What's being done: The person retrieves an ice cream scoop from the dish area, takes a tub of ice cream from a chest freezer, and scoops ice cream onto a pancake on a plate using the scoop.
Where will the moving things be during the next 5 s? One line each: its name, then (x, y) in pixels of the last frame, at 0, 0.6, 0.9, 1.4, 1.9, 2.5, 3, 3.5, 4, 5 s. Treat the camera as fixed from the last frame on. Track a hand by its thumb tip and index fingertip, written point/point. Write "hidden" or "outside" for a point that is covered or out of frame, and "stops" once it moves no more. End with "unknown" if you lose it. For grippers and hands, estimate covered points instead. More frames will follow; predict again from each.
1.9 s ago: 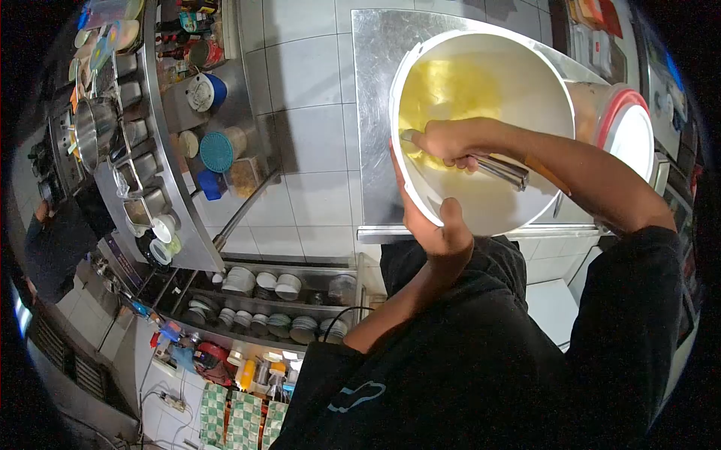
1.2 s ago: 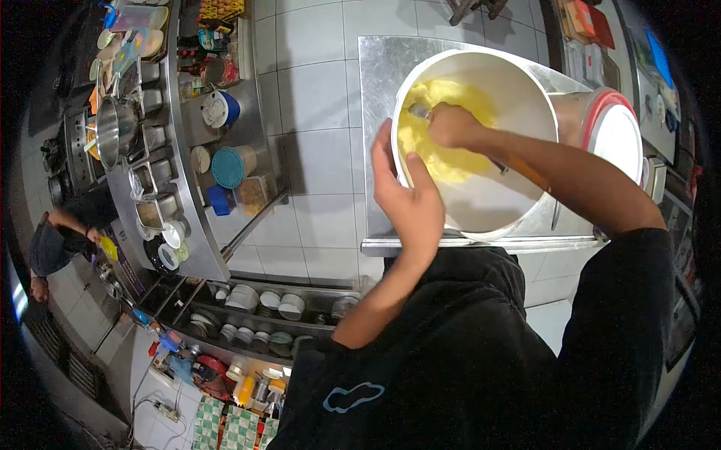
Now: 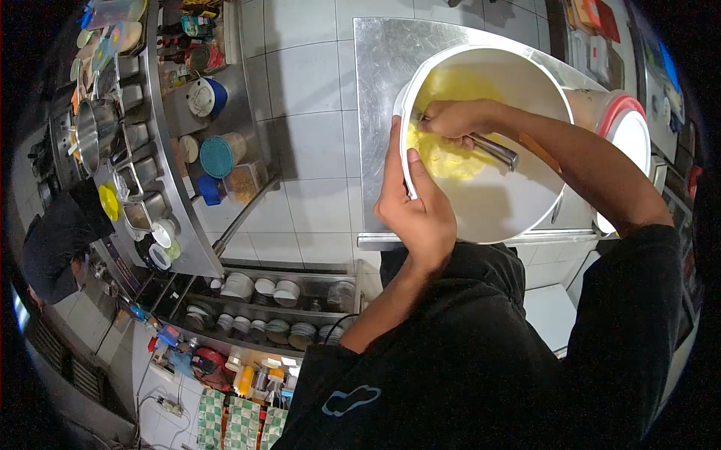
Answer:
metal ice cream scoop: (469, 138) (464, 158) (488, 168) (477, 140) (483, 145) (475, 150) (475, 155) (478, 155) (479, 159) (489, 145)
left hand: (412, 156)/(396, 124) (412, 158)/(397, 128) (414, 157)/(400, 127) (436, 183)/(402, 160) (447, 197)/(410, 155) (450, 207)/(409, 157) (451, 206)/(410, 156) (452, 207)/(411, 152) (451, 206)/(407, 151) (400, 160)/(383, 123)
right hand: (422, 130)/(439, 137) (435, 161)/(442, 161) (446, 161)/(459, 166) (448, 132)/(453, 127) (455, 136)/(468, 136) (438, 145)/(456, 147) (439, 148)/(452, 150) (436, 154)/(454, 158) (434, 158)/(456, 162) (467, 147)/(464, 142)

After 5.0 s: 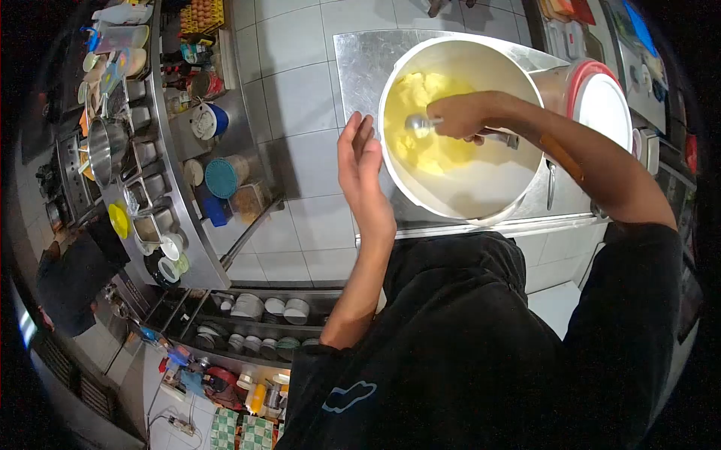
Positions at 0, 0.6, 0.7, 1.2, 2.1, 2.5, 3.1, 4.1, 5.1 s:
white tub of yellow ice cream: (461, 128) (461, 128) (459, 128) (466, 128) (469, 127) (467, 131) (458, 133) (459, 138) (451, 144)
metal ice cream scoop: (464, 130) (460, 115) (459, 117) (459, 133) (461, 143) (476, 137) (436, 140) (435, 160) (434, 145)
left hand: (372, 141)/(359, 117) (403, 152)/(374, 132) (413, 158)/(375, 139) (437, 189)/(403, 163) (430, 187)/(387, 149) (441, 192)/(412, 166) (398, 92)/(386, 77) (388, 126)/(386, 112) (395, 191)/(382, 157)
right hand: (443, 135)/(441, 132) (449, 116)/(453, 117) (449, 119)/(455, 122) (448, 129)/(445, 120) (447, 144)/(446, 145) (450, 127)/(459, 137) (413, 114)/(418, 120) (405, 156)/(411, 153) (417, 137)/(429, 98)

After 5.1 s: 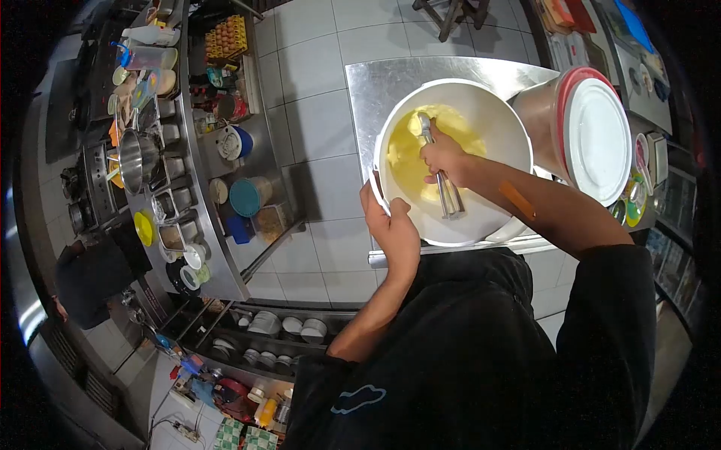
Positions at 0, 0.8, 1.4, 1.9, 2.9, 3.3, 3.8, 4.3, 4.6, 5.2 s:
white tub of yellow ice cream: (453, 162) (465, 160) (467, 155) (471, 159) (471, 160) (473, 159) (472, 161) (472, 165) (473, 163) (474, 173)
metal ice cream scoop: (438, 164) (453, 165) (465, 151) (460, 151) (466, 161) (470, 168) (469, 167) (464, 167) (465, 174) (476, 184)
left hand: (398, 205)/(386, 174) (424, 112)/(403, 92) (437, 93)/(434, 94) (429, 109)/(424, 110) (428, 115)/(426, 112) (429, 114)/(425, 111) (424, 120)/(421, 117) (422, 125)/(419, 123) (423, 125)/(420, 122) (429, 129)/(424, 125)
right hand: (422, 157)/(433, 120) (434, 145)/(437, 152) (441, 135)/(440, 137) (435, 141)/(439, 145) (435, 153)/(441, 156) (438, 157)/(447, 161) (436, 159)/(440, 158) (436, 159)/(443, 169) (435, 169)/(444, 178) (452, 193)/(460, 188)

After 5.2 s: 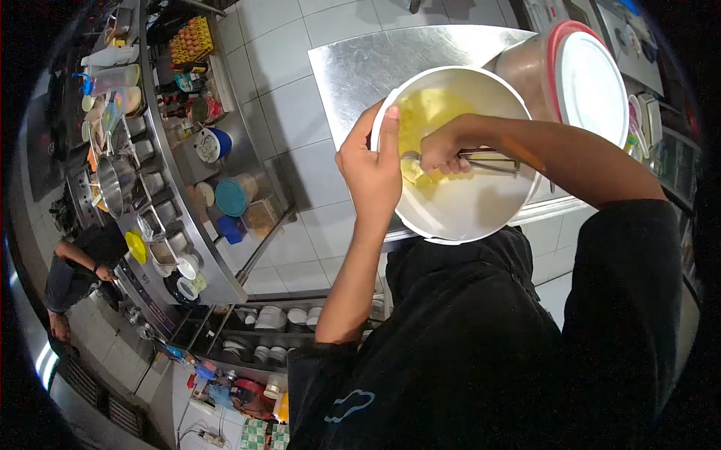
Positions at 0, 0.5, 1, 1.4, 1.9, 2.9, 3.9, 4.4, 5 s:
white tub of yellow ice cream: (453, 153) (442, 148) (441, 148) (444, 152) (446, 152) (438, 151) (441, 156) (442, 160) (451, 161)
metal ice cream scoop: (460, 161) (477, 172) (452, 130) (448, 139) (447, 137) (442, 148) (447, 164) (447, 175) (453, 181)
left hand: (395, 110)/(392, 105) (379, 112)/(378, 107) (377, 112)/(377, 108) (384, 170)/(357, 149) (385, 181)/(370, 152) (381, 186)/(363, 142) (389, 190)/(365, 148) (390, 192)/(361, 146) (368, 187)/(371, 151)
right hand: (434, 173)/(442, 167) (438, 168)/(447, 168) (421, 126)/(437, 139) (421, 128)/(426, 132) (416, 132)/(420, 127) (411, 146)/(419, 149) (419, 158)/(418, 150) (409, 162)/(422, 167) (415, 173)/(435, 181)

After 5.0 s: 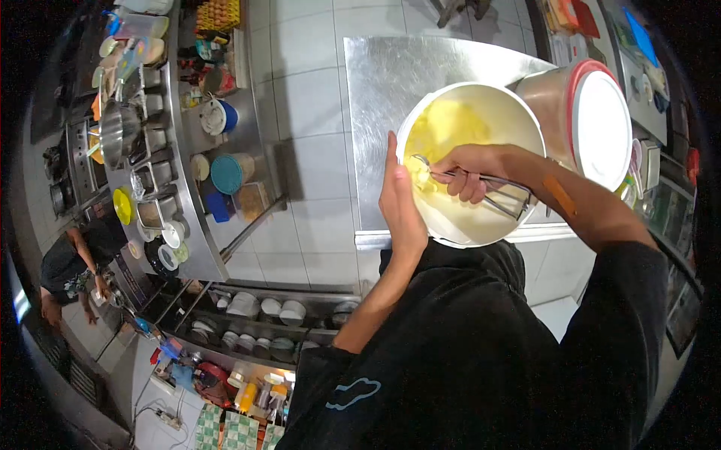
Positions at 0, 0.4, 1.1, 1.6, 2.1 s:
white tub of yellow ice cream: (471, 163) (471, 161) (468, 158) (466, 156) (440, 147)
metal ice cream scoop: (469, 182) (478, 203) (464, 214) (523, 232) (568, 248)
left hand: (398, 168)/(399, 138) (377, 164)/(400, 133) (390, 154)/(404, 130) (359, 174)/(378, 136) (422, 243)/(423, 235)
right hand: (433, 169)/(453, 179) (445, 181)/(463, 193) (431, 196)/(442, 213) (504, 203)/(520, 225) (565, 227)/(563, 242)

